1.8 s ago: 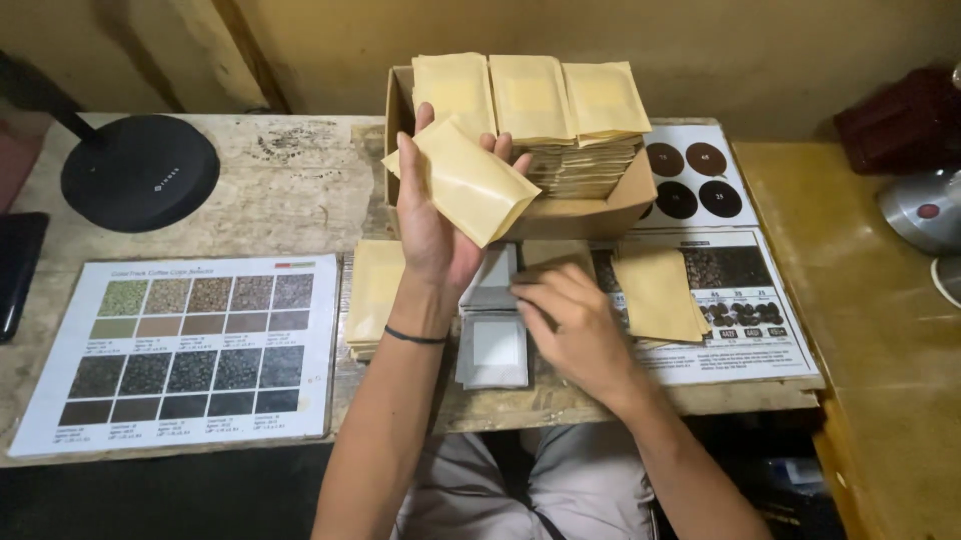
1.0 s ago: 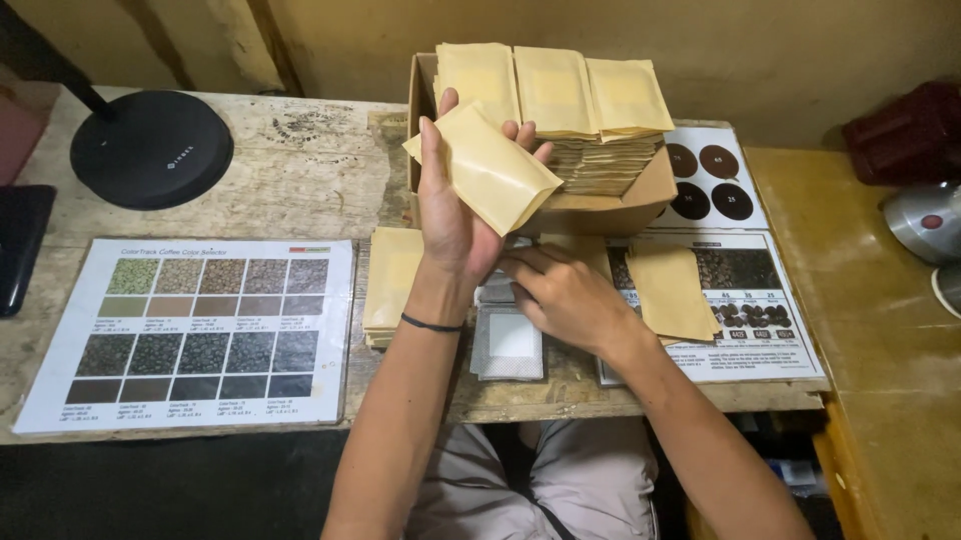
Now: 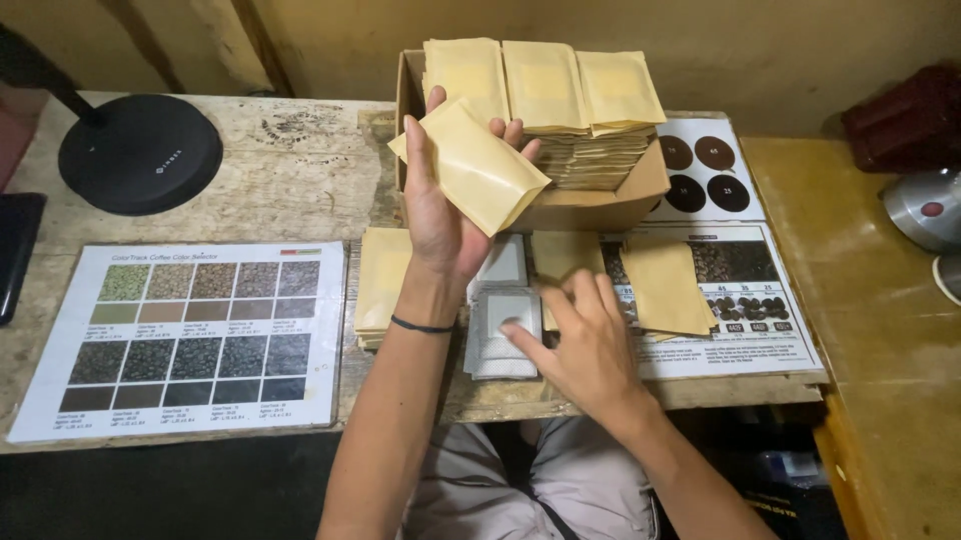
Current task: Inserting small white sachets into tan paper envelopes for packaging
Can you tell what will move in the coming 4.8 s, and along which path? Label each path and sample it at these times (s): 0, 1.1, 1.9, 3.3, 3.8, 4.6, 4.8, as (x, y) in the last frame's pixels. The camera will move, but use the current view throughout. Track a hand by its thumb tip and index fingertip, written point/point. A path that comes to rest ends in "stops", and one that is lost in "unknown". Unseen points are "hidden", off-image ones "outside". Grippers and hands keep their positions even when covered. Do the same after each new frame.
tan paper envelope: (473, 165) (459, 155) (474, 151) (503, 159) (506, 157) stops
small white sachet: (509, 321) (560, 232) (561, 202) (569, 221) (568, 218) stops
left hand: (407, 123)/(441, 90) (389, 118)/(410, 87) (415, 120)/(413, 85) (452, 118)/(458, 84) (467, 117)/(456, 75) (486, 119)/(456, 68) (493, 122)/(464, 70)
right hand: (506, 328)/(543, 296) (566, 218)/(537, 218) (559, 193)/(547, 197) (564, 210)/(551, 215) (563, 222)/(558, 211) stops

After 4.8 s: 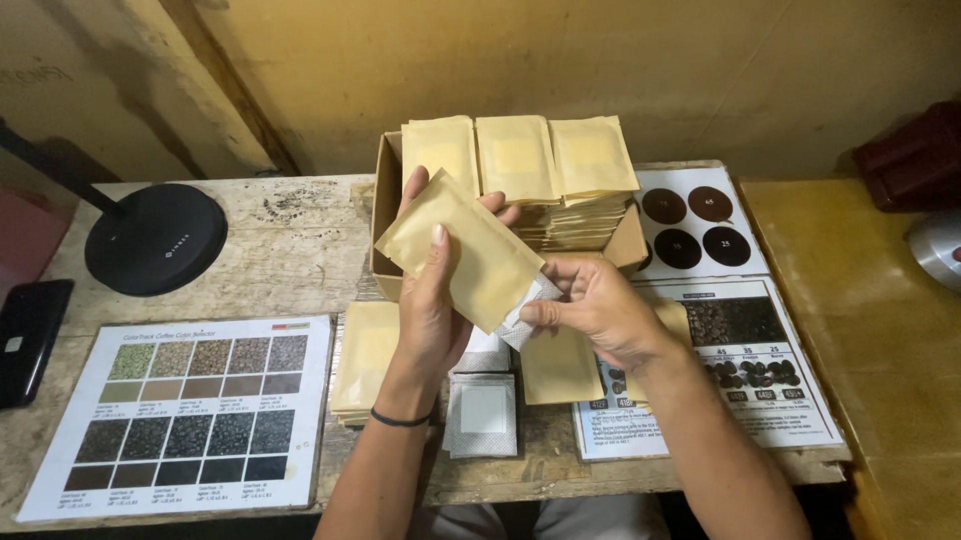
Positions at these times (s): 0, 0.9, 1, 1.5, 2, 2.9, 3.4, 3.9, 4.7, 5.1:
tan paper envelope: (463, 251) (447, 252) (447, 254) (441, 256) (442, 256) (454, 260) (488, 261) (526, 216) (523, 214) (527, 237)
small white sachet: (520, 306) (500, 302) (497, 305) (477, 311) (472, 313) hidden hidden hidden hidden hidden
left hand: (435, 228)/(415, 172) (409, 223)/(472, 194) (407, 226)/(410, 186) (405, 228)/(410, 190) (410, 226)/(420, 188) (429, 235)/(429, 192) (491, 234)/(520, 222) (543, 271)/(535, 266) (537, 268)/(532, 265) (538, 254)/(537, 257)
right hand: (515, 311)/(522, 299) (522, 302)/(512, 304) (514, 312)/(504, 308) (495, 304)/(487, 299) (489, 313)/(478, 297) (478, 327)/(498, 300) (517, 297)/(532, 320) (564, 248)/(568, 270) (559, 254)/(564, 276) (565, 254)/(577, 275)

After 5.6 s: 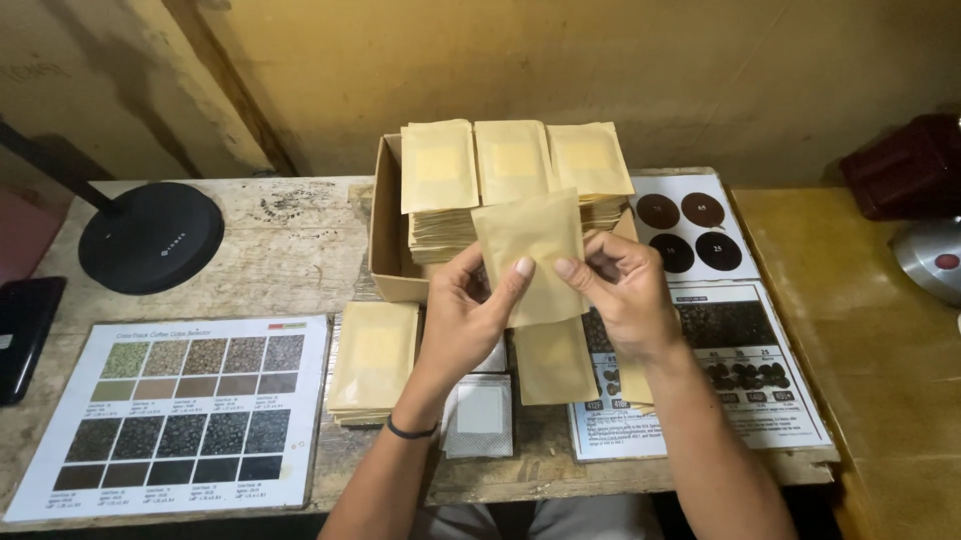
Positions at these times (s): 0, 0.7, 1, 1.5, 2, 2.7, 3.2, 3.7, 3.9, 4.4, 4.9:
tan paper envelope: (532, 258) (576, 291) (558, 344) (557, 352) stops
tan paper envelope: (649, 357) (649, 357) (649, 357) (649, 357) (649, 357) (671, 364) (682, 368) (586, 276) (529, 246) (512, 237) (544, 210)
left hand: (540, 254)/(537, 256) (554, 298)/(542, 294) (534, 287)/(535, 281) (542, 374)/(543, 355) (556, 382)/(561, 343) (593, 352)/(589, 346) (596, 343)/(591, 340) (509, 257)/(515, 237) (461, 232)/(466, 232) (451, 224)/(453, 220) (531, 264)/(530, 247)
right hand: (545, 258)/(560, 281) (596, 299)/(623, 296) (572, 355)/(586, 343) (573, 355)/(579, 345) (602, 375)/(586, 362) (664, 408)/(660, 392) (702, 372)/(695, 369) (651, 268)/(645, 271) (584, 244)/(594, 246) (562, 232)/(567, 230) (583, 245)/(583, 245)

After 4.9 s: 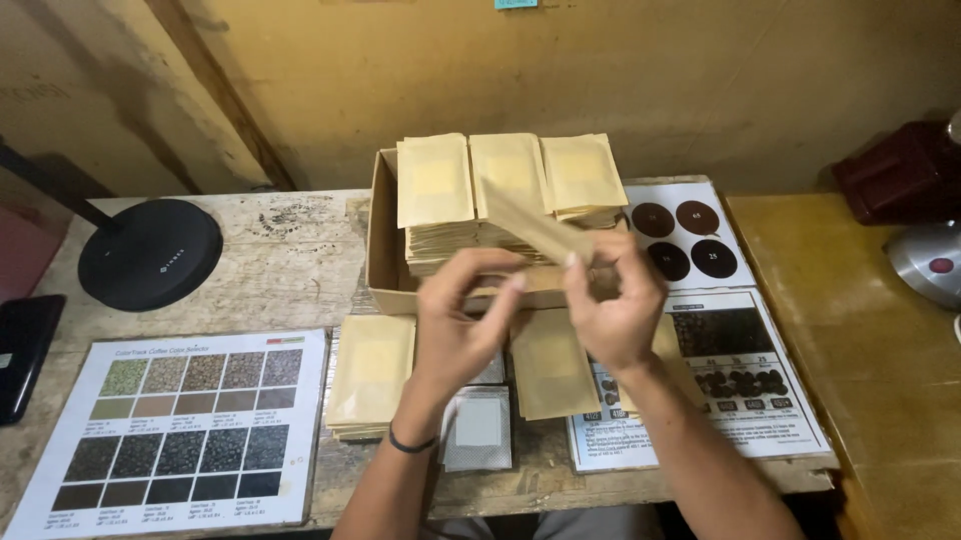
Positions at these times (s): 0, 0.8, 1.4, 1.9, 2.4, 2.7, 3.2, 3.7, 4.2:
tan paper envelope: (536, 225) (506, 225) (505, 231) (505, 231) (509, 244) (489, 258) (515, 250) (516, 254) (524, 256)
left hand: (525, 277)/(523, 260) (529, 282)/(523, 269) (526, 280)/(524, 271) (525, 279)/(525, 279) (523, 281)/(528, 286) (533, 291)/(531, 293) (444, 241)/(439, 229) (448, 243)/(460, 248) (456, 245)/(469, 252)
right hand: (577, 257)/(577, 257) (538, 278)/(528, 268) (541, 277)/(530, 268) (535, 283)/(532, 271) (540, 283)/(535, 271) (544, 281)/(534, 288) (586, 260)/(574, 258) (573, 254)/(576, 261) (581, 241)/(581, 239)

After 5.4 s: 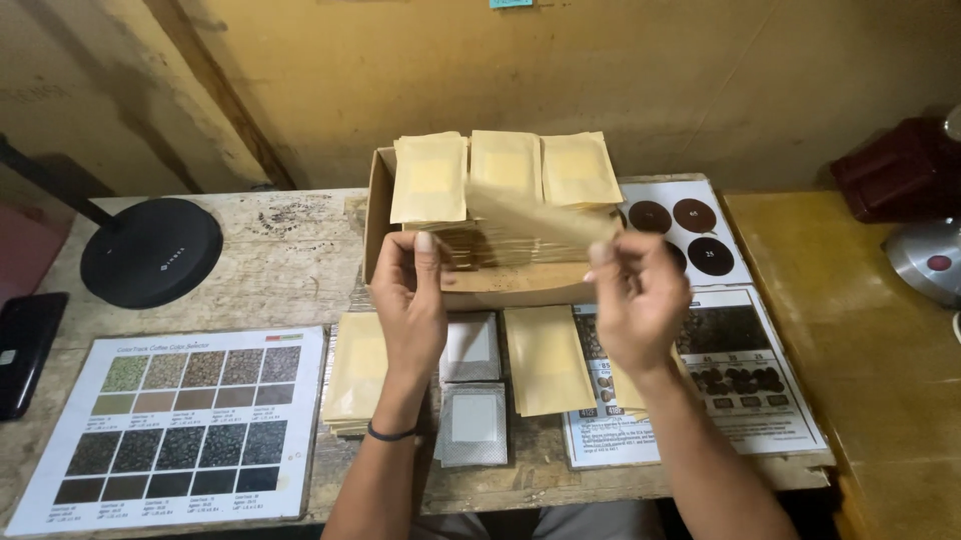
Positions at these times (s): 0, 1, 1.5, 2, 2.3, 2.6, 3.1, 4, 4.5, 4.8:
tan paper envelope: (541, 219) (434, 268) (436, 270) (438, 275) (439, 275) (439, 276) (435, 273) (411, 253) (421, 255) (429, 257)
small white sachet: (475, 423) (475, 423) (475, 423) (471, 427) (467, 440) (474, 451) (485, 447) (514, 302) (512, 312) (516, 315)
left hand: (423, 236)/(439, 246) (385, 239)/(398, 207) (391, 242)/(408, 205) (396, 245)/(415, 207) (396, 245)/(416, 207) (399, 246)/(415, 206) (392, 243)/(410, 205) (356, 234)/(353, 195) (372, 236)/(356, 201) (384, 234)/(367, 201)
right hand: (605, 248)/(602, 252) (482, 344)/(470, 326) (465, 454)/(470, 412) (466, 464)/(465, 431) (466, 478)/(466, 471) (470, 478)/(486, 465) (470, 473)/(492, 454) (495, 285)/(495, 291) (500, 290)/(491, 299) (506, 292)/(491, 299)

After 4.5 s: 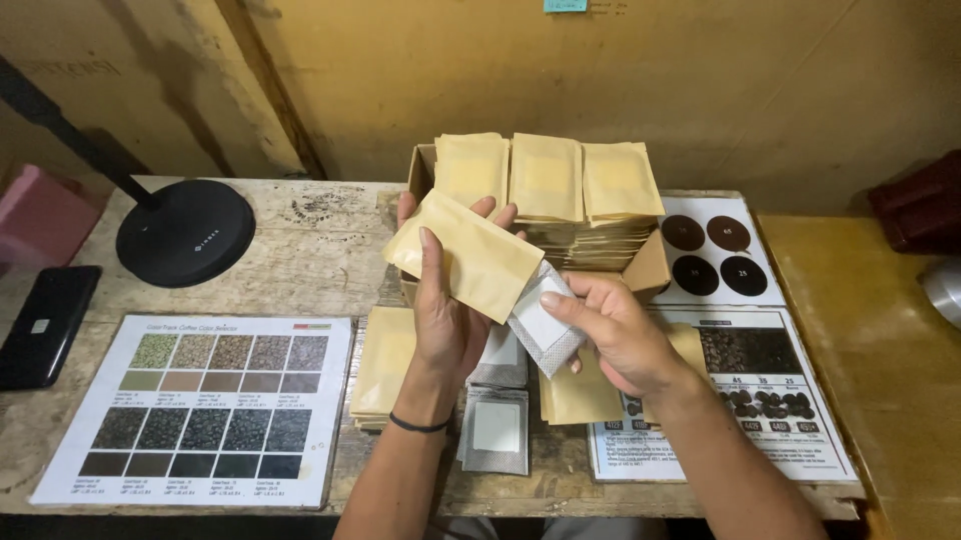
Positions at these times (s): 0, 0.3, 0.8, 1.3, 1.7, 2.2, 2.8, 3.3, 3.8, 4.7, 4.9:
tan paper envelope: (466, 255) (473, 258) (478, 261) (482, 262) (484, 263) (486, 262) (483, 264) (501, 267) (488, 267) (476, 266) (479, 267)
small white sachet: (547, 318) (550, 321) (555, 326) (557, 327) (557, 328) (558, 328) (550, 324) (556, 327) (536, 333) (512, 318) (511, 320)
left hand: (422, 233)/(403, 197) (434, 232)/(414, 198) (441, 234)/(418, 201) (447, 234)/(426, 199) (450, 236)/(431, 201) (452, 234)/(432, 196) (446, 234)/(431, 194) (491, 242)/(443, 186) (473, 248)/(523, 224) (450, 241)/(448, 205) (451, 239)/(457, 205)
right hand: (544, 296)/(531, 304) (548, 299)/(531, 305) (559, 286)/(541, 293) (560, 278)/(546, 278) (553, 281)/(545, 285) (559, 299)/(559, 278) (549, 307)/(560, 263) (554, 302)/(557, 277) (541, 322)/(525, 314) (529, 316)/(517, 310) (524, 325)/(521, 314)

